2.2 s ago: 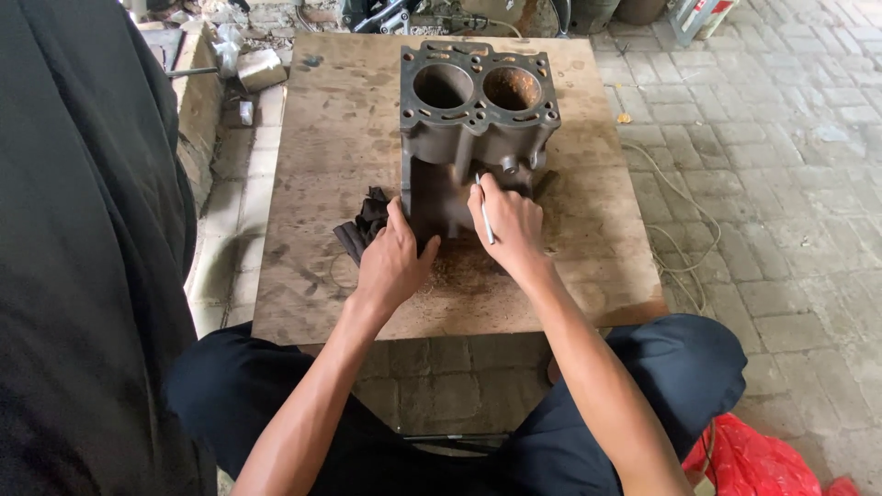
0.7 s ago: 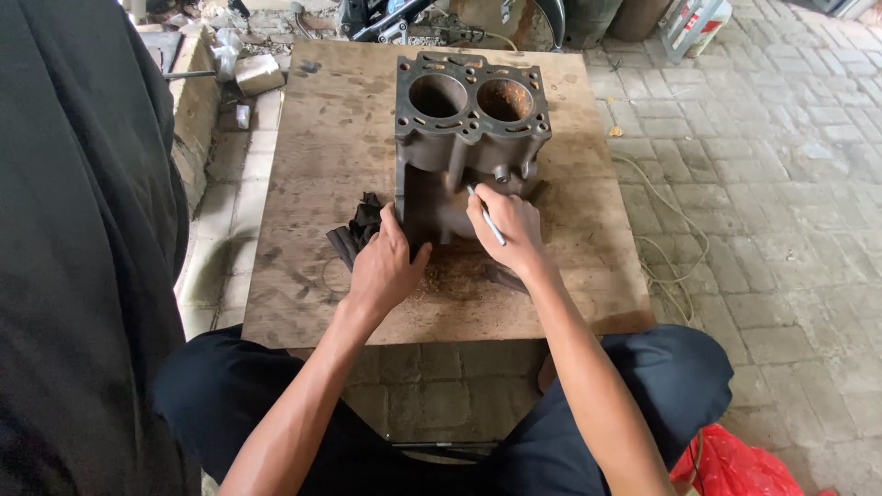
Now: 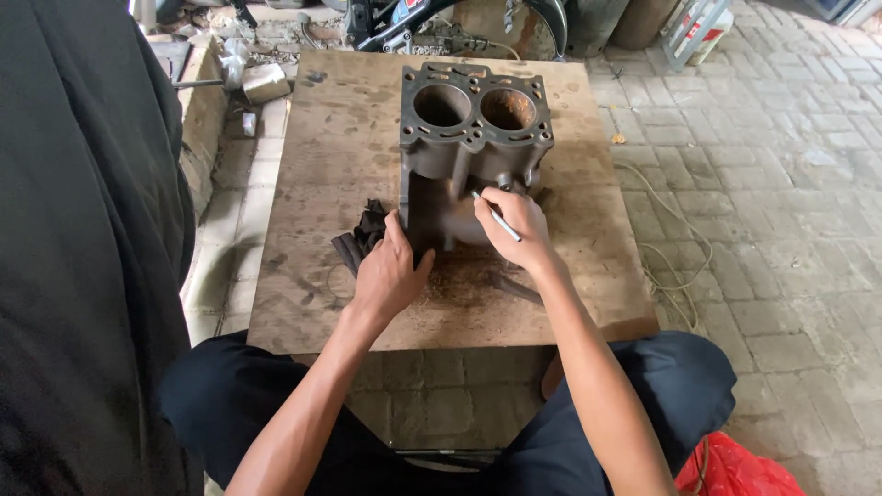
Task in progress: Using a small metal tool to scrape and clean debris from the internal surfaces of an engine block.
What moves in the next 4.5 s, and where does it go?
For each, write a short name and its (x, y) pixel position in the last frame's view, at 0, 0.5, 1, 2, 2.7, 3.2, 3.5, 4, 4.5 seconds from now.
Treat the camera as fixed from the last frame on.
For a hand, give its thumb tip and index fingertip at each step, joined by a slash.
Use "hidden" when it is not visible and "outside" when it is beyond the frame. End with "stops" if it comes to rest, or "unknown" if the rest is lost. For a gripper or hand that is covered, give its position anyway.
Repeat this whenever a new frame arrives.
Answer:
small metal wire brush: (496, 216) (477, 224) (485, 225) (495, 217) (495, 215) (493, 211) (494, 219) (493, 219) (485, 218)

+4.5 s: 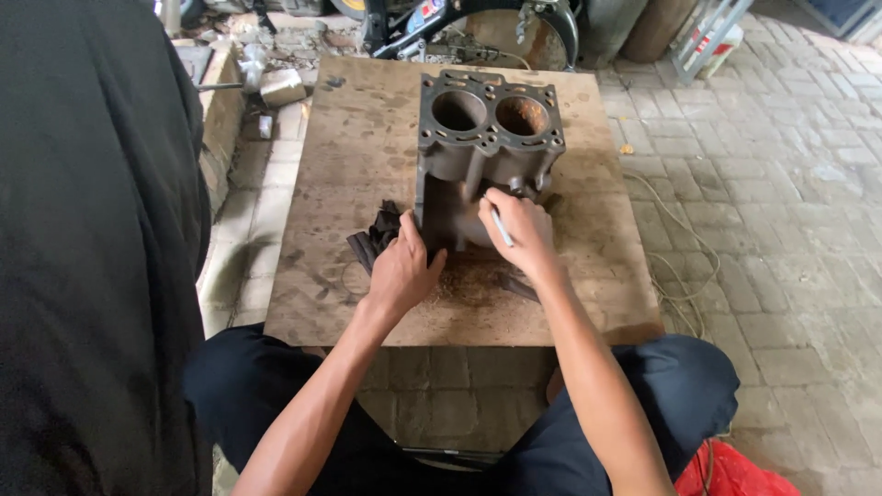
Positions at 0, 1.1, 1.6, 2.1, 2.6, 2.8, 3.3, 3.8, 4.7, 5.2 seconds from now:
small metal wire brush: (498, 219) (492, 218) (502, 230) (533, 226) (529, 207) (519, 215) (515, 217) (512, 213) (509, 215) (514, 207)
right hand: (479, 205)/(487, 218) (480, 197)/(488, 209) (484, 212)/(494, 206) (535, 219)/(520, 213) (534, 216)/(526, 208) (517, 221)/(512, 212) (504, 215)/(497, 209) (507, 218)/(500, 209) (497, 213)/(493, 208) (513, 207)/(506, 200)

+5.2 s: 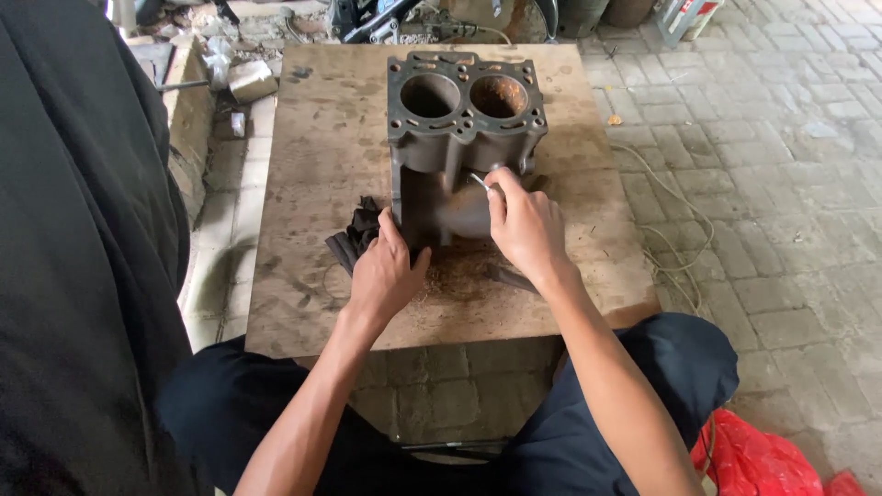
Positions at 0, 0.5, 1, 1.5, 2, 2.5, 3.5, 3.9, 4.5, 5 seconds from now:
small metal wire brush: (496, 196) (492, 214) (492, 202) (490, 202) (491, 196) (488, 201) (491, 206) (487, 203) stops
right hand: (495, 197)/(487, 189) (488, 223)/(482, 213) (488, 210)/(477, 191) (474, 203)/(473, 201) (480, 200)/(475, 192) (480, 204)/(477, 199) (487, 212)/(481, 207) (481, 209)/(476, 202) (485, 204)/(482, 195) (479, 207)/(475, 202)

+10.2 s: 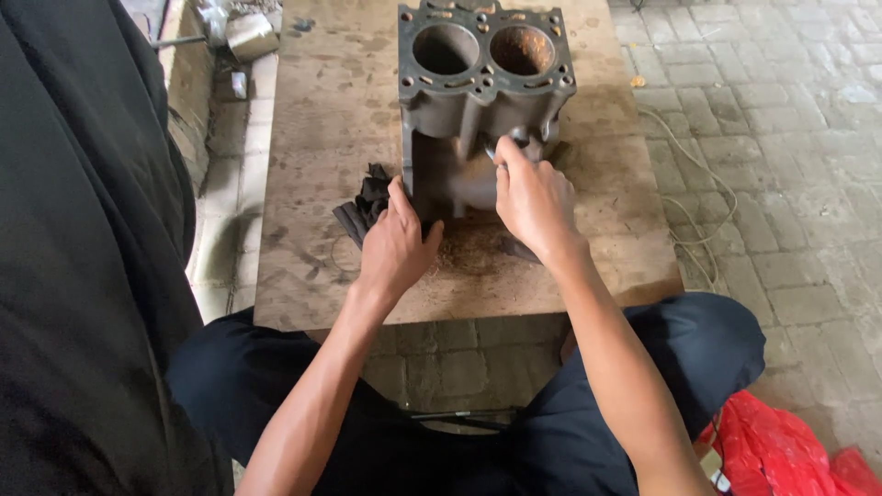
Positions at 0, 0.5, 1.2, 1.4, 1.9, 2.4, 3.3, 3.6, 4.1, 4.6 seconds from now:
small metal wire brush: (506, 169) (507, 168) (506, 170) (509, 172) (507, 172) (540, 176) (568, 186) (537, 186) (513, 174) (520, 180)
right hand: (497, 173)/(495, 168) (503, 170)/(502, 167) (502, 171)/(499, 166) (498, 175)/(497, 170) (502, 176)/(493, 169) (544, 196)/(530, 174) (569, 198)/(555, 184) (545, 201)/(533, 183) (513, 186)/(499, 165) (524, 190)/(500, 166)

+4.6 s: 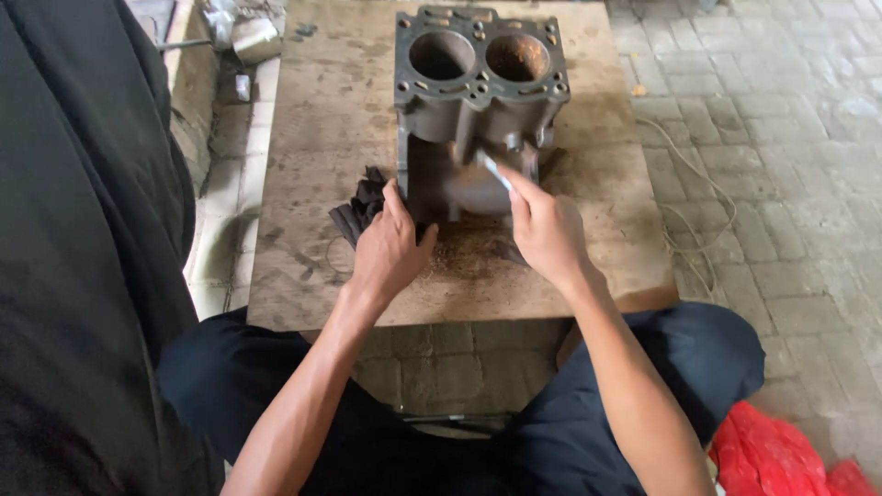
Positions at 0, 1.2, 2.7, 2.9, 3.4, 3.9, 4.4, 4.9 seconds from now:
small metal wire brush: (513, 186) (508, 189) (511, 185) (506, 192) (505, 186) (530, 179) (534, 181) (525, 186)
right hand: (516, 195)/(493, 172) (522, 197)/(497, 182) (512, 187)/(490, 172) (517, 199)/(495, 187) (516, 195)/(494, 181) (539, 189)/(517, 171) (532, 213)/(521, 179) (528, 219)/(518, 185)

